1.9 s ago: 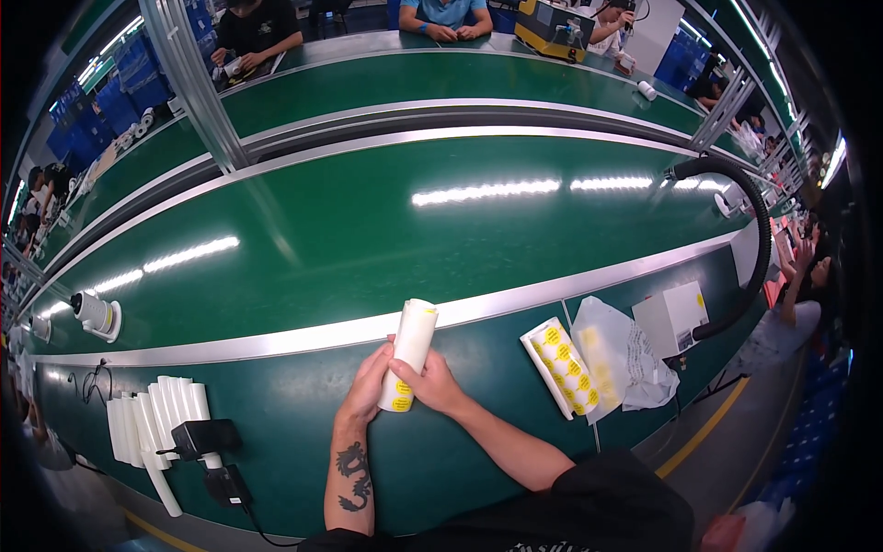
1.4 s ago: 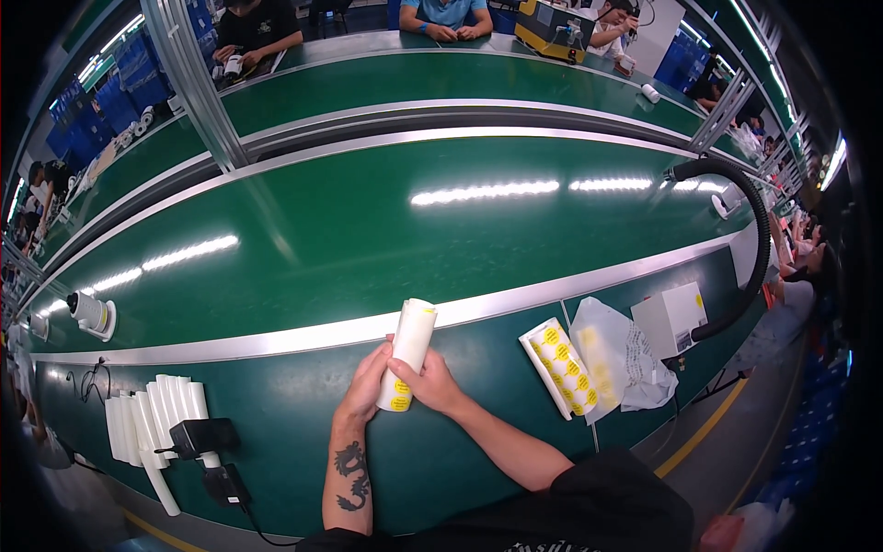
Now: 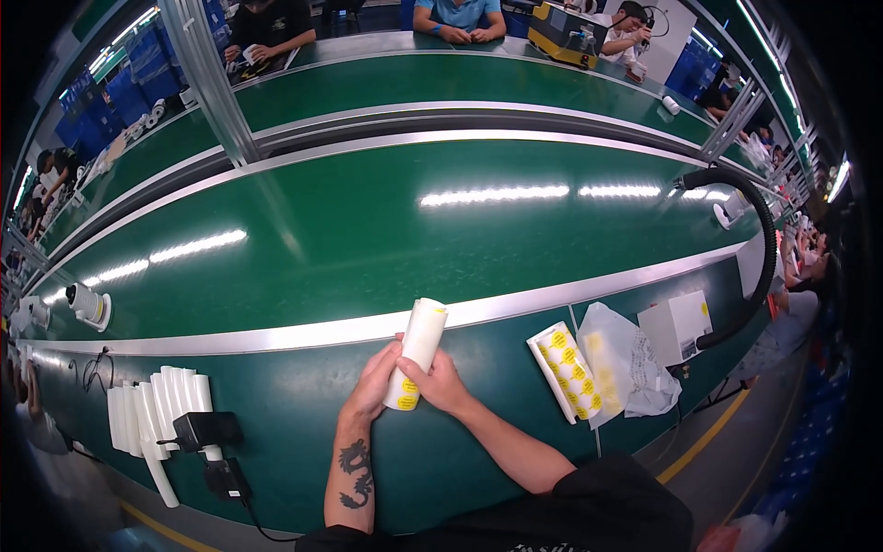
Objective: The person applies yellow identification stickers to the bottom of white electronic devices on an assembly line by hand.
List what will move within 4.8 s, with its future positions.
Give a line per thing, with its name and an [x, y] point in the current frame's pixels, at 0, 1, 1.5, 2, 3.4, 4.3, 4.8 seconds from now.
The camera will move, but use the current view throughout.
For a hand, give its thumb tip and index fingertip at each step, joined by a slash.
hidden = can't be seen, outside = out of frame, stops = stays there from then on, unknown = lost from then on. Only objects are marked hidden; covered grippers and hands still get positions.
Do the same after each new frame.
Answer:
rolled white sheet of yellow stickers: [417, 355] [416, 354] [418, 353] [418, 353] [434, 308] [425, 312] [421, 316]
left hand: [394, 345]/[414, 341] [395, 346]/[415, 344] [394, 346]/[415, 343] [398, 344]/[417, 340] [425, 316]/[435, 293] [414, 319]/[436, 305] [411, 322]/[434, 308]

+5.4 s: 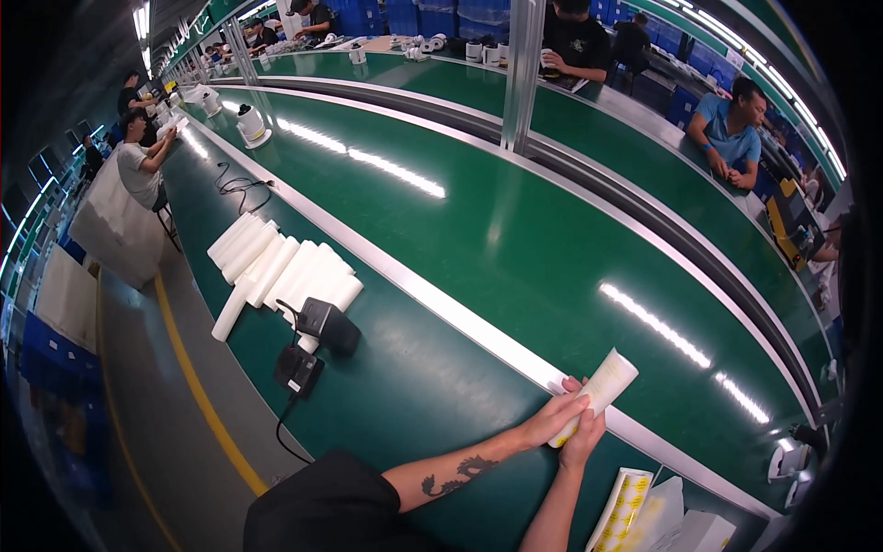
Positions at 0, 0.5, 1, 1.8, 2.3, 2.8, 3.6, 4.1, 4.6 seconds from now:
rolled white sheet of yellow stickers: [593, 397] [593, 394] [577, 401] [574, 400] [575, 401] [578, 400] [575, 399] [569, 394] [566, 391]
left hand: [584, 401]/[599, 399] [583, 398]/[598, 401] [566, 404]/[588, 406] [565, 395]/[586, 400] [565, 395]/[588, 400] unknown
right hand: [591, 408]/[588, 382] [588, 405]/[585, 382] [570, 418]/[570, 392] [566, 411]/[571, 390] stops

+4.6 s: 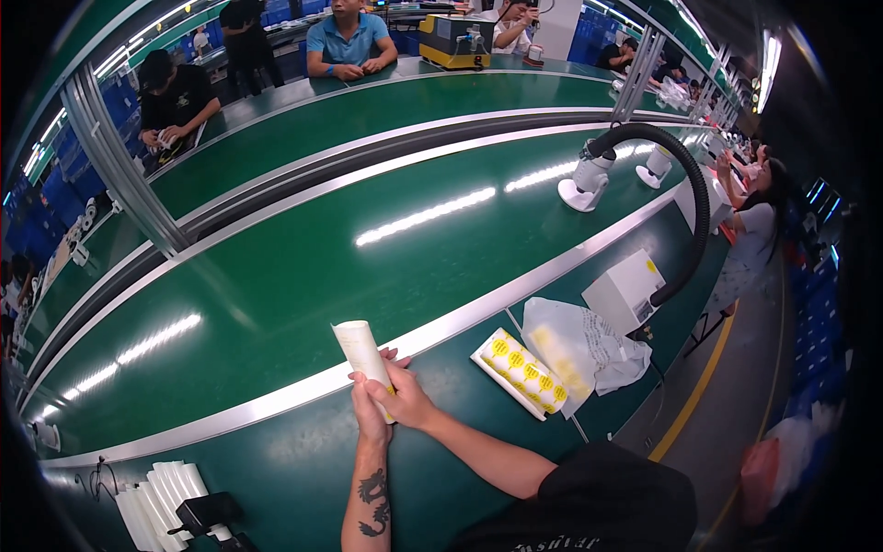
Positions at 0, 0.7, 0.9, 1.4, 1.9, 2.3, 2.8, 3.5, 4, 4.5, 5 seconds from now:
rolled white sheet of yellow stickers: [366, 368] [365, 368] [365, 367] [366, 368] [366, 367] [366, 367] [366, 367] [367, 367] [371, 363] [310, 367] [321, 374]
right hand: [367, 385]/[362, 366] [366, 385]/[362, 367] [367, 384]/[362, 366] [367, 384]/[361, 365] [367, 384]/[361, 364] [367, 383]/[361, 364] [367, 382]/[360, 365] [366, 383]/[360, 364] [370, 382]/[370, 346] [386, 350]/[394, 322] [501, 249]/[520, 228]

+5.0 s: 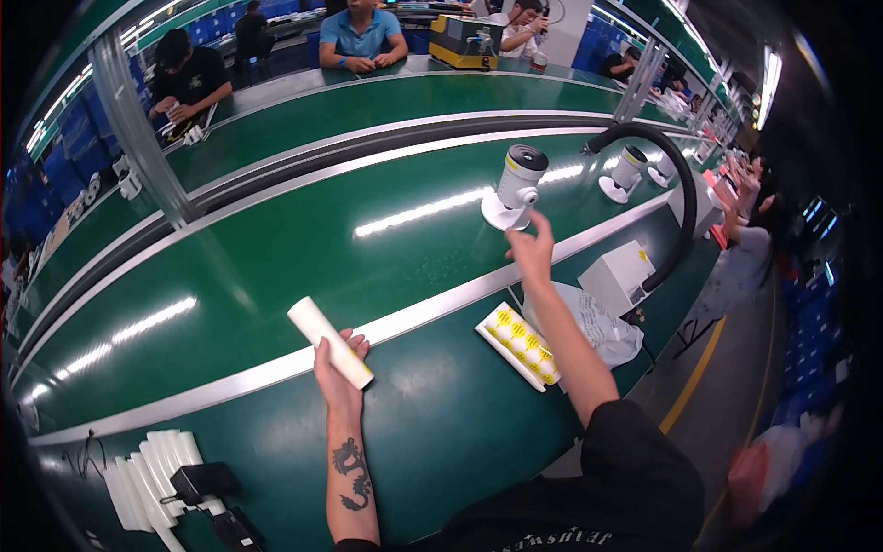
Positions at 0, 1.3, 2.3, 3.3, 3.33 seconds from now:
rolled white sheet of yellow stickers: [331, 342] [352, 330] [370, 339] [362, 409] [361, 411]
white device with black round end: [515, 188] [403, 439] [416, 441] stops
round yellow sticker: hidden [386, 380] [399, 382] [425, 459] [425, 455]
left hand: [321, 341]/[340, 332] [342, 326]/[360, 313] [376, 365]/[392, 317] [368, 417]/[338, 395] [368, 417]/[339, 396]
right hand: [509, 233]/[527, 216] [446, 459]/[439, 436] [413, 370]/[410, 355] [447, 457]/[450, 449] [443, 450]/[448, 443]

